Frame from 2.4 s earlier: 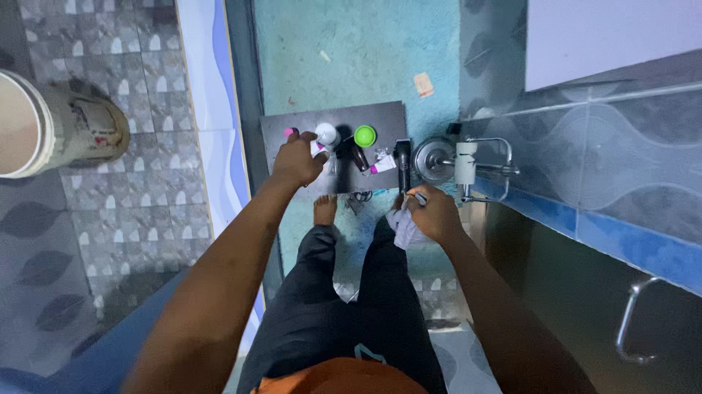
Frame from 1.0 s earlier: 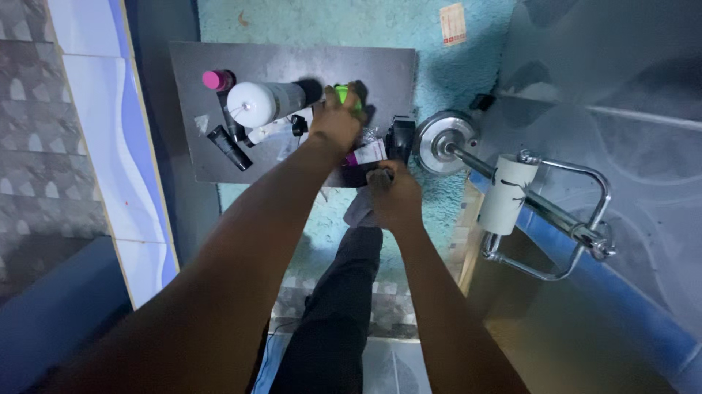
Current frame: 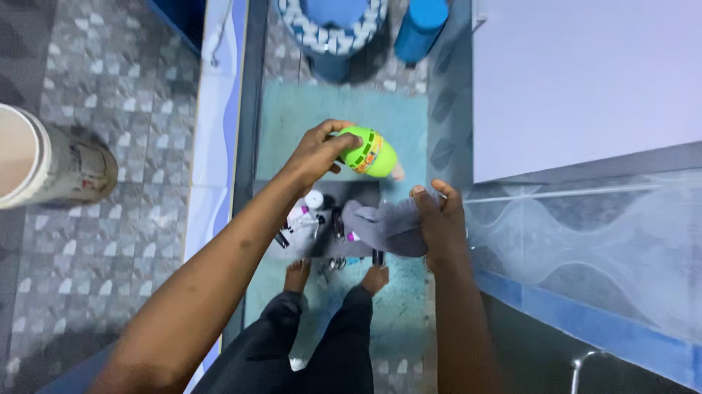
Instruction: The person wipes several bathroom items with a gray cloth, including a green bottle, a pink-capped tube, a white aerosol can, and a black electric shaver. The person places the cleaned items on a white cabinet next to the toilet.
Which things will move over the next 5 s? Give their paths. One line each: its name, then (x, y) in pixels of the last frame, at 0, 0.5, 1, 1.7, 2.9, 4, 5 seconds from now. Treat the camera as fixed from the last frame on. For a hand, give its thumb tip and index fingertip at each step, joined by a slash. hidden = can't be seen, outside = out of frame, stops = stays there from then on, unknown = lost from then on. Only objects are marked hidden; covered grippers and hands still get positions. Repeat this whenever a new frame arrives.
gray cloth: (386, 225) (522, 280) hidden hidden outside outside outside
small lime-green bottle: (369, 152) (390, 155) hidden hidden hidden hidden hidden
left hand: (357, 140)/(355, 132) (338, 97)/(392, 104) unknown

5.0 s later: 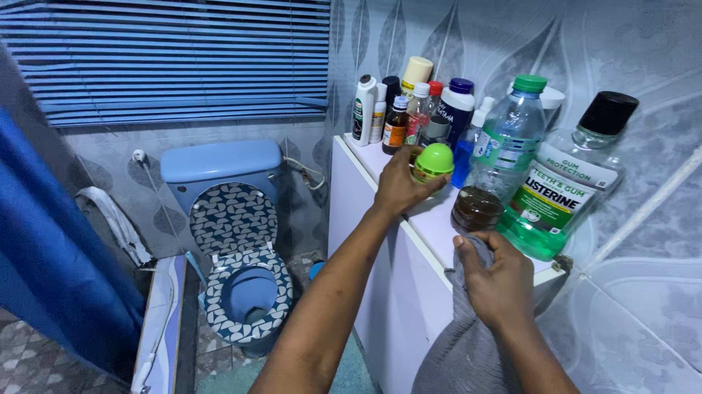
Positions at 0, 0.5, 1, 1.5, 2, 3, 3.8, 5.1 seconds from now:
gray cloth: (466, 345) (463, 348) (467, 348) (462, 364) (443, 365) outside outside outside
small lime-green bottle: (433, 164) (446, 166) (449, 170) (456, 183) stops
left hand: (448, 181)/(421, 151) (447, 187)/(427, 161) (448, 194)/(426, 160) (450, 205)/(417, 174) (364, 359)/(356, 304) outside outside outside
right hand: (457, 239)/(469, 239) (461, 240)/(471, 239) (463, 242)/(471, 241) (463, 242)/(474, 241) (461, 237)/(473, 236) outside outside outside

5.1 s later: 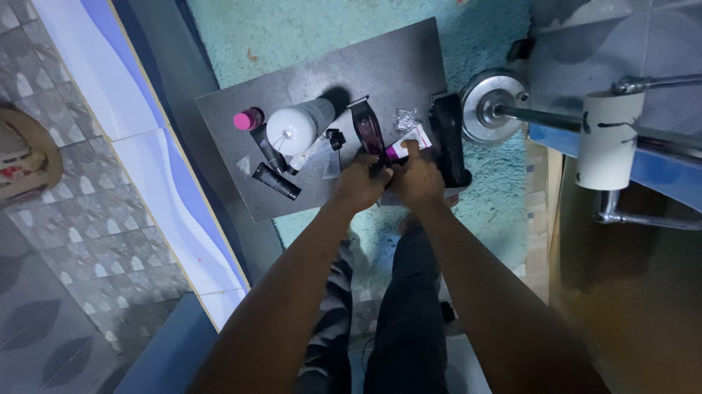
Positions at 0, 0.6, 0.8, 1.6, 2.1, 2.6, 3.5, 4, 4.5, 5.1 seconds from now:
gray cloth: (393, 195) (391, 196) (387, 219) outside hidden hidden hidden hidden hidden hidden
white tube with pink cap: (407, 146) (414, 151) (396, 181) hidden hidden hidden hidden hidden hidden hidden
left hand: (387, 171)/(372, 158) (370, 172)/(361, 167) (372, 175)/(375, 173) unknown
right hand: (394, 170)/(406, 145) (399, 171)/(405, 146) (384, 195)/(391, 167) unknown

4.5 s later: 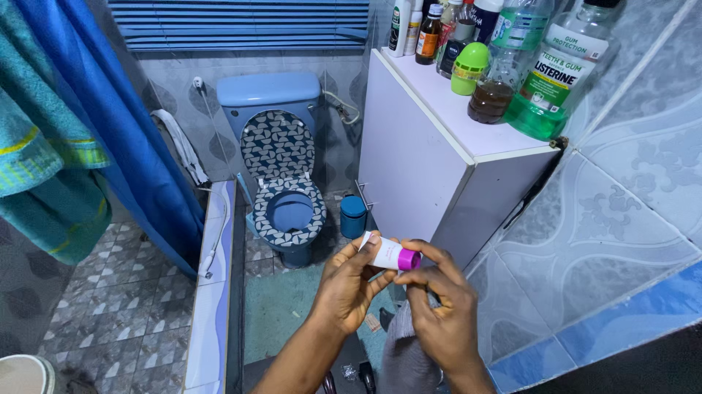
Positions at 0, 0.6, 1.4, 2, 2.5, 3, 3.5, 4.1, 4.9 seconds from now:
gray cloth: (408, 352) (413, 356) (407, 354) (396, 359) (404, 357) stops
white tube with pink cap: (388, 254) (389, 257) (401, 269) (394, 269) (394, 261) (399, 263) (398, 263) (404, 264) (405, 269)
left hand: (372, 238)/(381, 237) (377, 242)/(381, 240) (389, 250)/(400, 248) (387, 248)/(395, 245) (380, 243)/(384, 236) (398, 261)/(391, 245) (394, 259)/(394, 247) (390, 257)/(400, 244) (408, 278)/(407, 262)
right hand: (408, 279)/(395, 270) (407, 280)/(410, 264) (421, 287)/(429, 268) (412, 296)/(420, 273) (422, 288)/(429, 265) (423, 284)/(429, 263) (423, 286)/(429, 264) (426, 282)/(432, 260) (427, 280)/(432, 261)

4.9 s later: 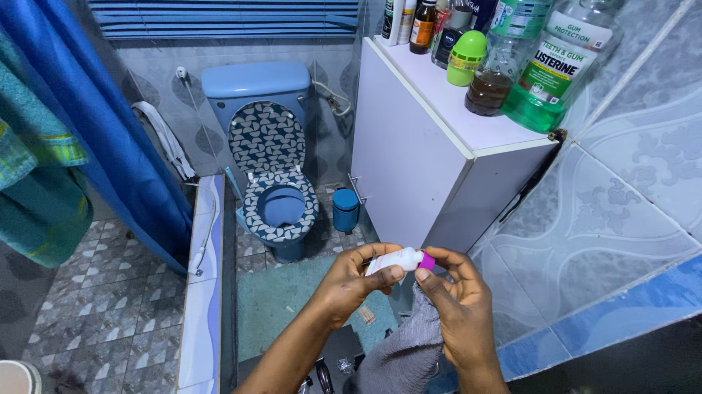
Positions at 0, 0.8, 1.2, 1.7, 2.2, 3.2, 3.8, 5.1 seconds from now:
white tube with pink cap: (399, 262) (395, 260) (398, 264) (379, 269) (383, 259) (384, 258) (382, 254) (391, 261)
left hand: (403, 271)/(401, 254) (399, 263)/(395, 266) (390, 255)/(398, 267) (368, 234)/(373, 265) (387, 254)/(380, 263) (381, 255)/(387, 260) (378, 251)/(386, 255) (388, 247)/(387, 260)
right hand: (423, 272)/(428, 252) (417, 276)/(421, 254) (423, 270)/(424, 252) (401, 283)/(403, 266) (403, 282)/(411, 265) (414, 277)/(410, 258) (418, 276)/(410, 258) (412, 284)/(419, 263)

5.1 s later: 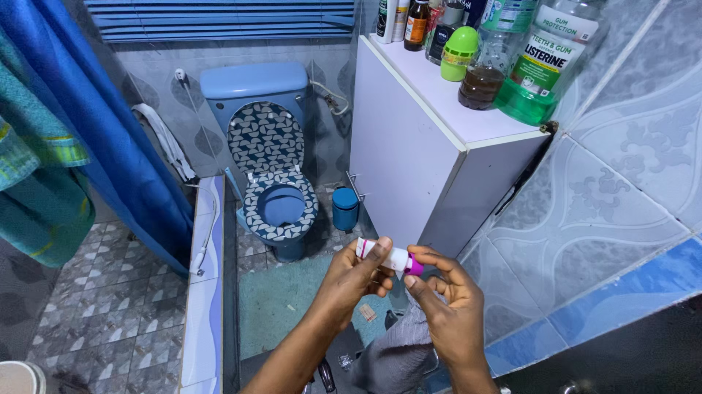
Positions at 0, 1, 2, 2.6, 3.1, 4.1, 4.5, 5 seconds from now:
gray cloth: (397, 350) (402, 355) (406, 359) (407, 352) (412, 347) (434, 347) (451, 338) (478, 275)
white tube with pink cap: (388, 256) (387, 263) (383, 258) (386, 250) (396, 250) (419, 250) (429, 233) (421, 148)
left hand: (385, 242)/(385, 255) (391, 279)/(388, 247) (384, 269)/(383, 241) (389, 265)/(386, 234) (401, 264)/(402, 234) (428, 263)/(423, 234) (436, 246)/(435, 217) (430, 152)/(424, 137)
right hand: (409, 278)/(416, 258) (427, 269)/(407, 275) (401, 285)/(410, 260) (406, 274)/(406, 258) (433, 257)/(405, 283) (455, 249)/(436, 280) (466, 233)/(436, 260) (459, 147)/(472, 120)

